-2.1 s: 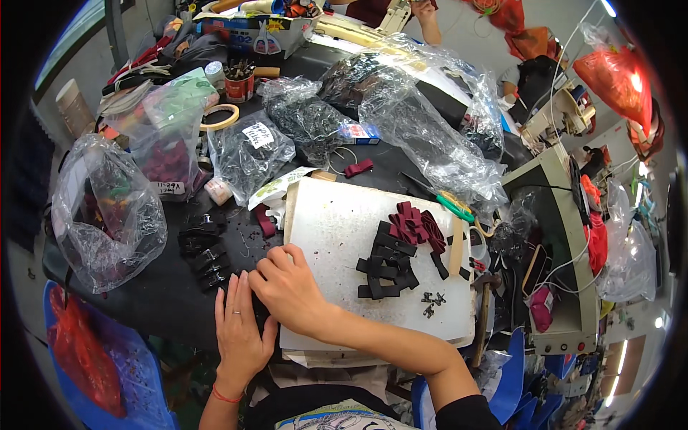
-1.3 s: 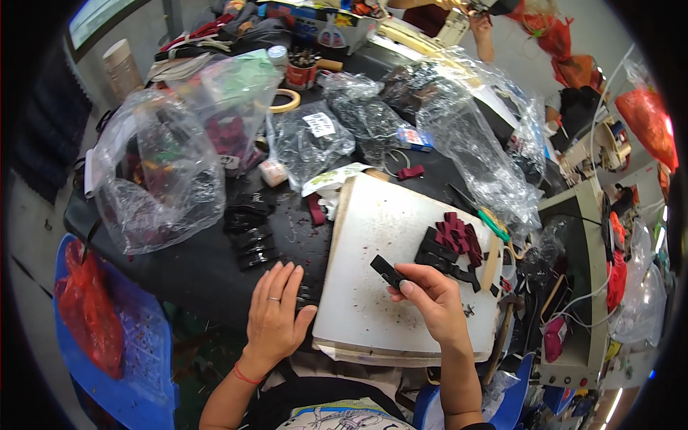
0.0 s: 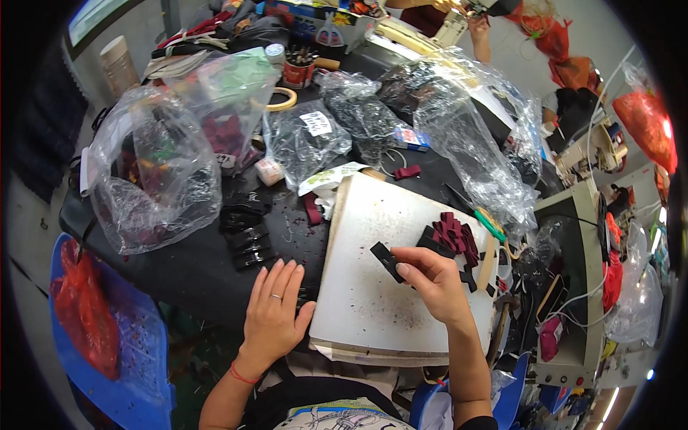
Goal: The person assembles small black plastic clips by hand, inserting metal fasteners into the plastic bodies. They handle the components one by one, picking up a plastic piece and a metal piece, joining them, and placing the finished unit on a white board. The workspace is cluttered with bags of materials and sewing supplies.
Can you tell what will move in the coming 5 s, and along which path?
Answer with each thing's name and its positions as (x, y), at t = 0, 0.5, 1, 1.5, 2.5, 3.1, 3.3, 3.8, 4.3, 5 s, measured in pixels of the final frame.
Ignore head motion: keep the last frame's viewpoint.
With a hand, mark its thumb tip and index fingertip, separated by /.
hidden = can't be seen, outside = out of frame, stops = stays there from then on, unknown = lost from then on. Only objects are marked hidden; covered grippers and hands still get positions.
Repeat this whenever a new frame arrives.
black ribbon bow clip: (432, 287) (432, 287) (435, 275) (359, 270) hidden hidden hidden hidden hidden hidden
black ribbon bow clip: hidden hidden hidden hidden hidden (438, 271) (431, 264) (367, 277) (294, 288) hidden
left hand: (310, 304)/(299, 268) (313, 306)/(298, 264) (309, 301)/(297, 265) (315, 303)/(297, 262) (311, 308)/(303, 277) (311, 302)/(296, 269) (309, 303)/(286, 264) (314, 303)/(289, 263) (305, 332)/(270, 270) (312, 300)/(301, 270)
right hand: (399, 268)/(392, 252) (321, 284)/(313, 274) (434, 292)/(431, 279) (385, 279)/(374, 270) (245, 233)/(244, 244) (437, 282)/(441, 260) (422, 280)/(429, 253) (369, 298)/(380, 262) (309, 307)/(307, 283) (437, 285)/(434, 275)

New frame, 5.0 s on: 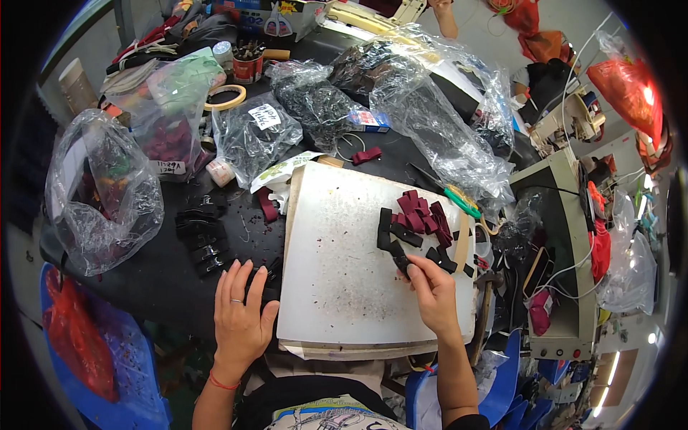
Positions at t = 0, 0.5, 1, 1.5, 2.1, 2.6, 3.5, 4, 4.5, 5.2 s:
black ribbon bow clip: (399, 257) (370, 274) (371, 273) (205, 254) hidden hidden hidden hidden hidden hidden
black ribbon bow clip: (385, 229) (385, 229) (385, 229) (385, 229) (366, 240) (359, 273) (349, 287) (358, 283) (277, 261) (207, 267)
right hand: (406, 271)/(402, 260) (392, 276)/(391, 265) (376, 283)/(379, 262) (215, 258)/(207, 243) (378, 255)/(377, 242) (378, 273)/(379, 258) (347, 307)/(349, 287) (383, 286)/(385, 273) (291, 275)/(281, 250) (225, 268)/(213, 256)

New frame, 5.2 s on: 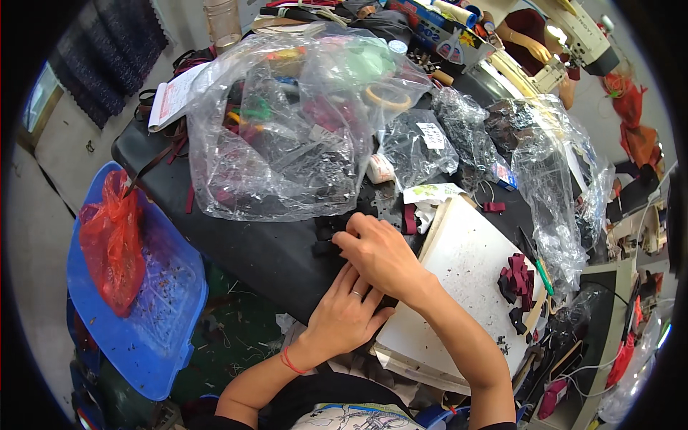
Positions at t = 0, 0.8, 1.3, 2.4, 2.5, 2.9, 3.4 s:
black ribbon bow clip: (506, 290) (503, 286) (477, 295) (474, 294) (470, 289) (433, 266) (372, 216)
left hand: (388, 311)/(385, 280) (374, 303)/(376, 272) (378, 303)/(377, 271) (392, 320)/(379, 264) (392, 320)/(378, 264) (394, 318)/(378, 266) (398, 318)/(384, 270)
right hand: (346, 256)/(340, 240) (504, 298)/(509, 286) (491, 305)/(495, 298) (468, 307)/(485, 287) (467, 304)/(483, 285) (436, 279)/(444, 258) (377, 227)/(380, 204)

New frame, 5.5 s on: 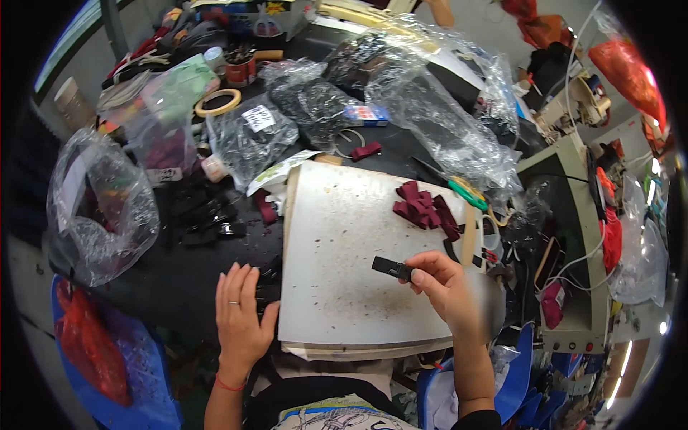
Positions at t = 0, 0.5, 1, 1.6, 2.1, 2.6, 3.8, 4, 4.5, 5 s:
black ribbon bow clip: (391, 269) (375, 272) (254, 296) (288, 291) (288, 291) (288, 291) hidden hidden hidden hidden
small black metal fastener: hidden hidden hidden (440, 285) (429, 280) (388, 285) (381, 282) (382, 282) (386, 280) (377, 286)
black ribbon bow clip: hidden hidden hidden hidden hidden hidden (258, 273) (261, 276) (247, 268) (285, 305)
left hand: (270, 304)/(254, 271) (277, 308)/(253, 271) (237, 293)/(222, 264) (251, 288)/(253, 263) (253, 289)/(246, 266) (254, 291)/(246, 267) (258, 285)/(250, 270) (245, 280)/(248, 268) (240, 286)/(235, 264) (291, 330)/(278, 316)
right hand: (414, 271)/(408, 261) (378, 280)/(379, 258) (269, 308)/(258, 287) (325, 312)/(333, 285) (427, 281)/(426, 267) (386, 294)/(386, 273) (384, 288)/(385, 275) unknown

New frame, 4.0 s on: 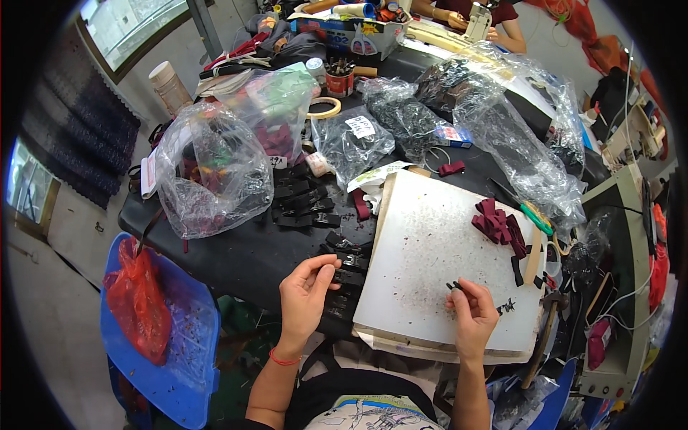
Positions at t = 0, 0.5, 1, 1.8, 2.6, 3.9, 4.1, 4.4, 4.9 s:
small black metal fastener: (453, 286) (456, 285) (438, 291) stops
black ribbon bow clip: (346, 263) (337, 252) (366, 289) (345, 261) hidden hidden hidden hidden hidden
bunch of black ribbon bow clips: hidden hidden hidden hidden (311, 214) (313, 218) (307, 223) (307, 224) (265, 251)
left hand: (331, 264)/(336, 255) (328, 266)/(327, 248) (366, 314)/(358, 299) (342, 318)/(338, 309) (303, 240)/(300, 225) (292, 231)/(299, 217) (287, 236)/(296, 220) (285, 240)/(297, 223) (261, 237)/(270, 223)

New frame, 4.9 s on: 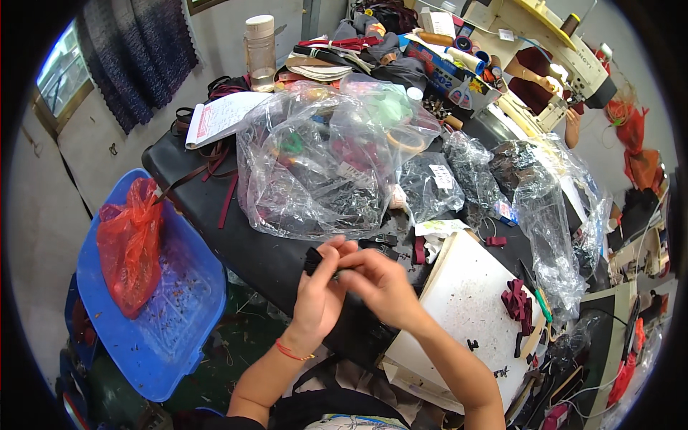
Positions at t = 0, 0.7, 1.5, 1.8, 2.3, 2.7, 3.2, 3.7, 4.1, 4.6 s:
bunch of black ribbon bow clips: (320, 264) (334, 275) (364, 267) (349, 261) (328, 273) (335, 262) (369, 307) (337, 278) stops
left hand: (324, 250)/(333, 238) (346, 245)/(348, 237) (361, 277)/(368, 262) (359, 259)/(362, 258) (322, 236)/(341, 234) (351, 258)/(355, 251) (383, 307)/(378, 297) (358, 272)/(361, 273) (358, 271)/(361, 272) (311, 250)/(350, 249)
right hand: (343, 277)/(339, 261) (401, 235)/(387, 231) (390, 249)/(391, 229) (392, 244)/(389, 227) (373, 246)/(366, 229) (374, 256)/(372, 235) (403, 313)/(408, 293) (394, 261)/(394, 242) (394, 257)/(393, 240) (383, 256)/(385, 238)

